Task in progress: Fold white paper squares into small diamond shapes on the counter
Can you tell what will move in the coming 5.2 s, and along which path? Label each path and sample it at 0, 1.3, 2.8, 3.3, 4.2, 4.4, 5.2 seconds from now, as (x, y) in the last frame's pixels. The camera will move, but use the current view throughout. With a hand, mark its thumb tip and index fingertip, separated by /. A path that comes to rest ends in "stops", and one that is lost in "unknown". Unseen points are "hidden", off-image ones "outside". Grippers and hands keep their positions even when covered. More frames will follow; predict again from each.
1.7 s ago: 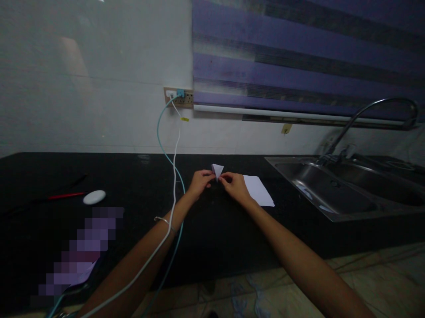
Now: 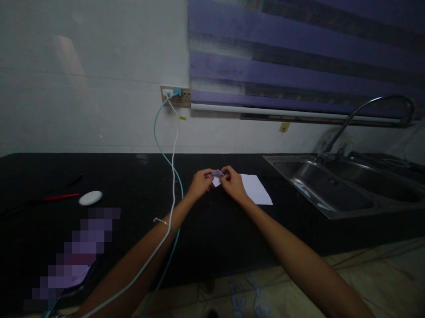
left hand: (216, 177)/(218, 174) (221, 182)/(221, 184) (220, 182)/(219, 183) (222, 185)/(221, 187) (222, 188)/(221, 191) (223, 188)/(221, 190) (216, 174)/(220, 181)
right hand: (222, 177)/(221, 173) (222, 175)/(221, 174) (222, 180)/(222, 177) (220, 179)/(221, 182) (220, 181)/(220, 182) (220, 180)/(220, 182) (222, 180)/(218, 171)

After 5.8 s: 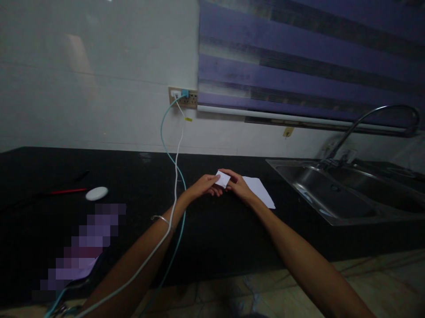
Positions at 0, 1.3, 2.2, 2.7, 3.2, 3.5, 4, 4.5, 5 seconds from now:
left hand: (222, 176)/(224, 186) (217, 174)/(213, 180) (220, 177)/(217, 188) (221, 180)/(217, 186) (217, 175)/(216, 183) (220, 181)/(220, 175) (220, 180)/(218, 173) (222, 183)/(221, 180) (219, 179)/(219, 176)
right hand: (223, 181)/(219, 171) (224, 177)/(222, 179) (223, 179)/(222, 183) (224, 178)/(222, 185) (226, 175)/(227, 173) (225, 176)/(226, 174) (224, 178)/(224, 172) (226, 177)/(224, 173) (225, 180)/(223, 175)

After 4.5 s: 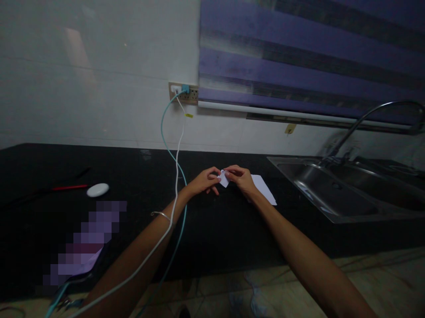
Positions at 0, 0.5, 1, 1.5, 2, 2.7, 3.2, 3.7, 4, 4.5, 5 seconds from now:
small folded white paper: (223, 178) (221, 176) (221, 174) (221, 172) (221, 171) (220, 170) (217, 172) (218, 170) (218, 170) stops
left hand: (223, 180)/(222, 177) (219, 176)/(220, 173) (218, 173)/(220, 171) (217, 172)/(218, 170) (216, 172)/(218, 169) (217, 166)/(220, 172) (220, 175)/(221, 179) (220, 173)/(221, 178) (219, 172)/(222, 177) (210, 163)/(219, 169) (217, 173)/(219, 171)

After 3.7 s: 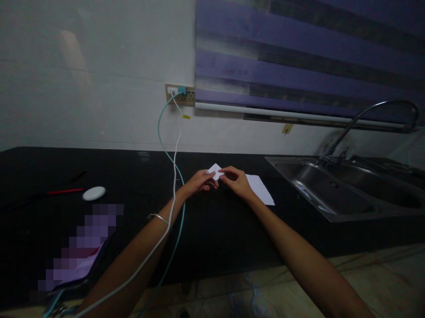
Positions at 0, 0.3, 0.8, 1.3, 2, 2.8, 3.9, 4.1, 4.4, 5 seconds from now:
left hand: (218, 174)/(219, 179) (217, 173)/(219, 178) (208, 164)/(217, 170) (214, 174)/(217, 171) (217, 175)/(218, 173) (211, 168)/(215, 166) (218, 170)/(219, 180) (218, 172)/(220, 181) (217, 173)/(220, 181) (220, 176)/(219, 185)
right hand: (222, 177)/(219, 172) (221, 179)/(220, 172) (224, 174)/(223, 172) (224, 175)/(221, 171) (222, 177)/(219, 172) (224, 176)/(218, 172) (228, 170)/(224, 167) (223, 174)/(221, 178) stops

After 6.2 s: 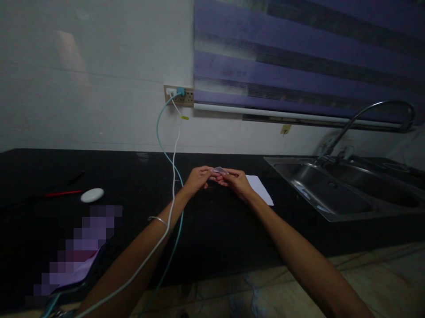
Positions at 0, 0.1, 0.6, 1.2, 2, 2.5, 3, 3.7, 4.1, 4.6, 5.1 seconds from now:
small folded white paper: (218, 170) (218, 170) (218, 170) (218, 170) (219, 169) (215, 172) (216, 174) (214, 174) (219, 175) (217, 179) (217, 180)
left hand: (216, 170)/(216, 173) (215, 170)/(216, 170) (216, 172)/(216, 173) (215, 171)/(215, 171) (216, 172)/(215, 167) (219, 173)/(218, 181) (218, 173)/(218, 183) (213, 168)/(211, 185) (216, 171)/(217, 176) (219, 177)/(221, 184) (220, 180)/(220, 181)
right hand: (223, 173)/(219, 171) (223, 173)/(220, 169) (224, 171)/(221, 172) (224, 171)/(221, 172) (224, 171)/(227, 169) (221, 173)/(222, 173) (220, 175)/(219, 174) (218, 179)/(217, 176) (217, 178)/(217, 184) (218, 179)/(218, 185) (219, 181)/(221, 186)

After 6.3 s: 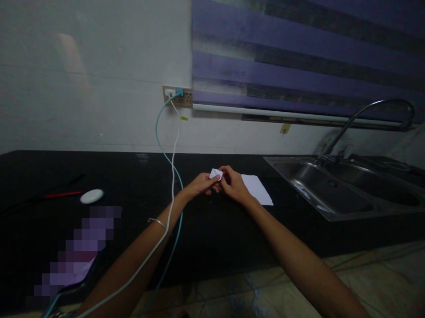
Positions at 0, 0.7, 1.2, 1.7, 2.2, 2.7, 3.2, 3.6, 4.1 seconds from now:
left hand: (221, 176)/(221, 186) (220, 177)/(219, 186) (218, 173)/(220, 179) (215, 168)/(218, 167) (213, 166)/(215, 167) (213, 166)/(214, 166) (220, 171)/(218, 176) (218, 170)/(217, 175) (220, 173)/(217, 181)
right hand: (221, 178)/(218, 172) (219, 176)/(218, 179) (221, 171)/(219, 173) (228, 166)/(226, 168) (221, 173)/(223, 162) (223, 171)/(226, 168) (223, 171)/(227, 166) (221, 173)/(224, 167) (220, 176)/(223, 172)

